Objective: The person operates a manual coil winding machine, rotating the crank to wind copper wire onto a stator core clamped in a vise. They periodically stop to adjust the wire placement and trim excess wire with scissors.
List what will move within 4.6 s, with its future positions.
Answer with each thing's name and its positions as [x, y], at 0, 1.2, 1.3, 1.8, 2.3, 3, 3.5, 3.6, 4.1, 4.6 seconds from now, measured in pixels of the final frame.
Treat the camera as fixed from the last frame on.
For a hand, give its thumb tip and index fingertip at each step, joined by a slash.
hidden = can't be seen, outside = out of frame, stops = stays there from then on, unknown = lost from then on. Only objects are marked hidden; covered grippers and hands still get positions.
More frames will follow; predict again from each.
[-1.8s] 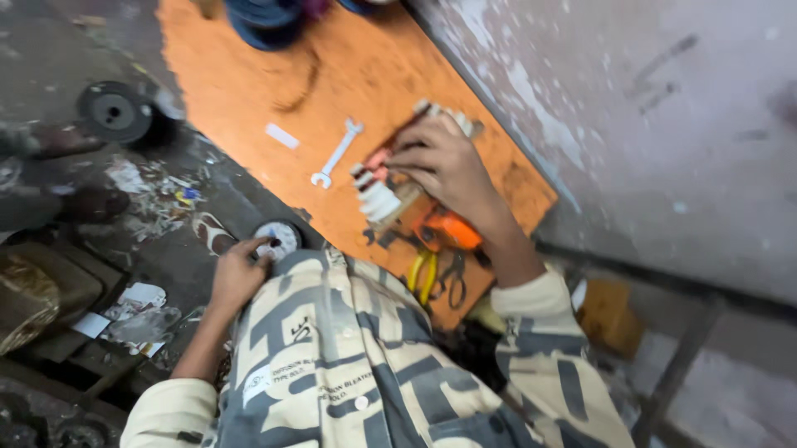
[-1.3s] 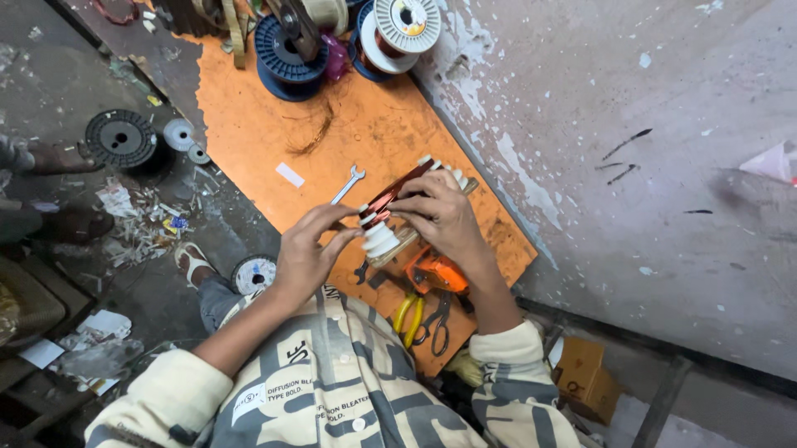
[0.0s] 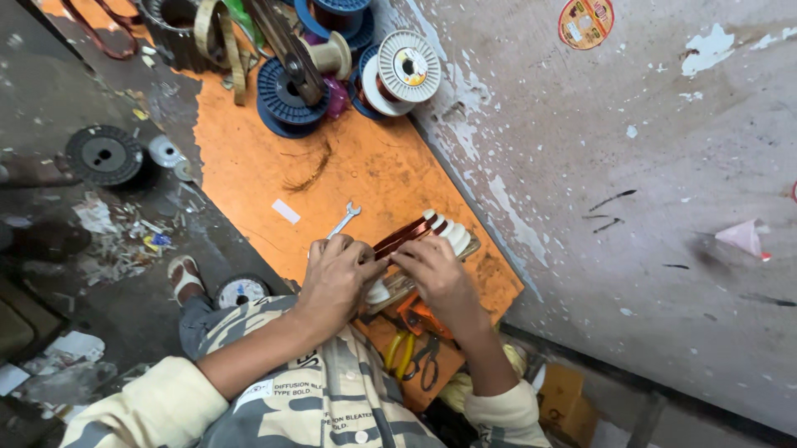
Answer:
left hand: [374, 279]/[387, 263] [393, 274]/[397, 261] [395, 280]/[398, 261] [393, 284]/[393, 267] [394, 281]/[395, 264] [392, 272]/[391, 260] [395, 276]/[394, 264] [397, 277]/[395, 264] stops
right hand: [411, 273]/[395, 253] [469, 174]/[467, 167] [415, 174]/[415, 170] [336, 165]/[338, 154] [377, 137]/[371, 133] [515, 262]/[514, 256] unknown

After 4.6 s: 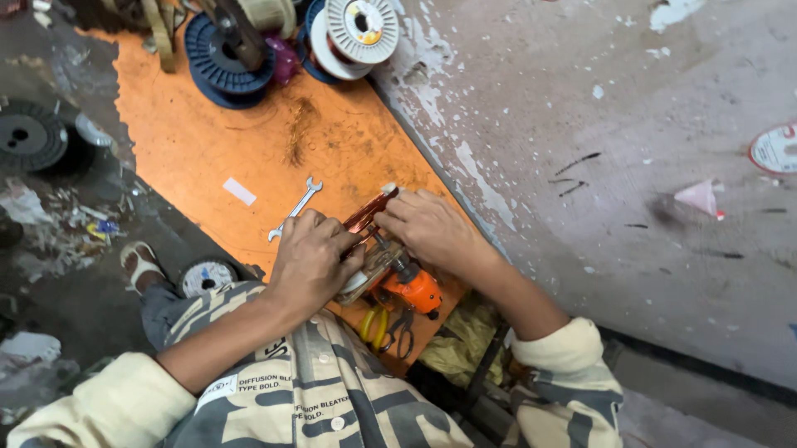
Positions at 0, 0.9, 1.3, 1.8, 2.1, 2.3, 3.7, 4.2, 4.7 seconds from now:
left hand: [361, 253]/[359, 240] [357, 236]/[360, 224] [352, 218]/[371, 199] [367, 245]/[372, 234] [354, 238]/[382, 233] [342, 249]/[372, 239] [356, 229]/[381, 215] [350, 226]/[373, 213] [346, 234]/[368, 222]
right hand: [393, 234]/[378, 217] [393, 230]/[383, 217] [392, 246]/[385, 234] [357, 259]/[364, 252] [358, 259]/[366, 250] [364, 261]/[370, 251] [365, 251]/[373, 243] [370, 239]/[379, 232] [379, 226]/[386, 219]

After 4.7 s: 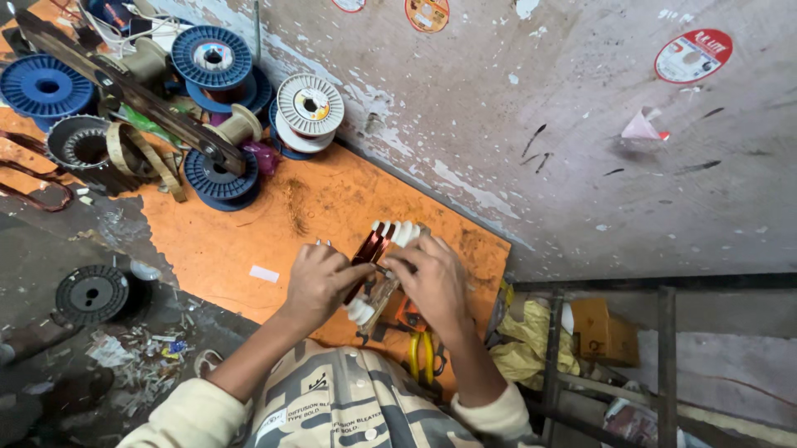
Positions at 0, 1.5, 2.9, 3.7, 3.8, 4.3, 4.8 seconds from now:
stepped white coil former with copper windings: [384, 271] [383, 272] [386, 274] [387, 260] [395, 248] [398, 246] [399, 253]
orange winder crank handle: hidden hidden hidden [445, 317] [437, 317] [441, 326] [452, 332]
dark metal scissors: hidden [469, 354] [508, 304] [448, 354] stops
left hand: [359, 282]/[373, 265] [359, 260]/[356, 251] [345, 295]/[331, 275] [328, 347]/[327, 340] [324, 355]/[324, 347] [324, 369]/[324, 359] [325, 373]/[326, 362]
right hand: [381, 265]/[385, 257] [470, 391]/[474, 357] [492, 321]/[517, 307] [427, 316]/[447, 308] [427, 317]/[446, 310] [425, 332]/[446, 328] [436, 342]/[454, 351]

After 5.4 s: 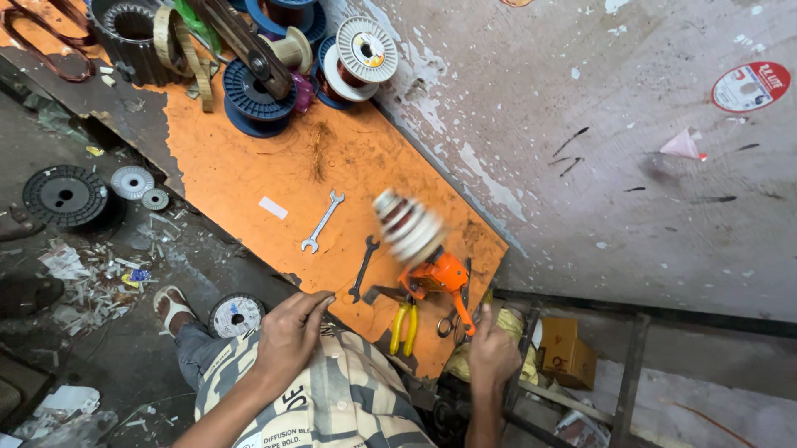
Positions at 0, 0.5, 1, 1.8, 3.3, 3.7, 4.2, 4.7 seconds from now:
orange winder crank handle: [464, 315] [485, 291] [474, 272] [442, 316] [463, 269] [440, 300] [451, 312] [448, 321]
left hand: [325, 305]/[328, 295] [329, 303]/[332, 293] [327, 306]/[330, 296] [324, 310]/[329, 300] [329, 311]/[334, 296] [326, 310]/[332, 297] [337, 297]/[346, 277] [335, 309]/[346, 290]
right hand: [487, 308]/[483, 330] [522, 266]/[512, 289] [493, 240]/[483, 260] [447, 310]/[435, 337] [465, 246]/[456, 262] [440, 288]/[434, 302] [455, 302]/[450, 324] [457, 315]/[452, 340]

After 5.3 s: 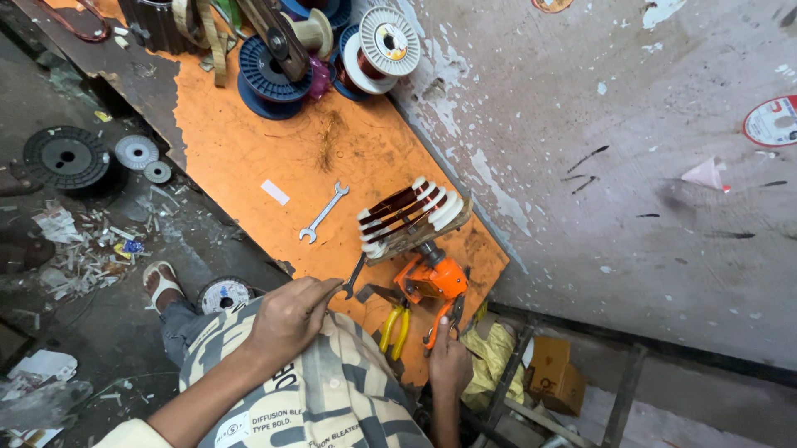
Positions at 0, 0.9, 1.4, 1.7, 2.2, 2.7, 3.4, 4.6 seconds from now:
right hand: [443, 320]/[431, 349] [436, 322]/[427, 354] [438, 322]/[429, 354] [439, 321]/[430, 355] [438, 301]/[426, 327] [431, 293]/[422, 325] [426, 291]/[415, 324] [431, 292]/[420, 331]

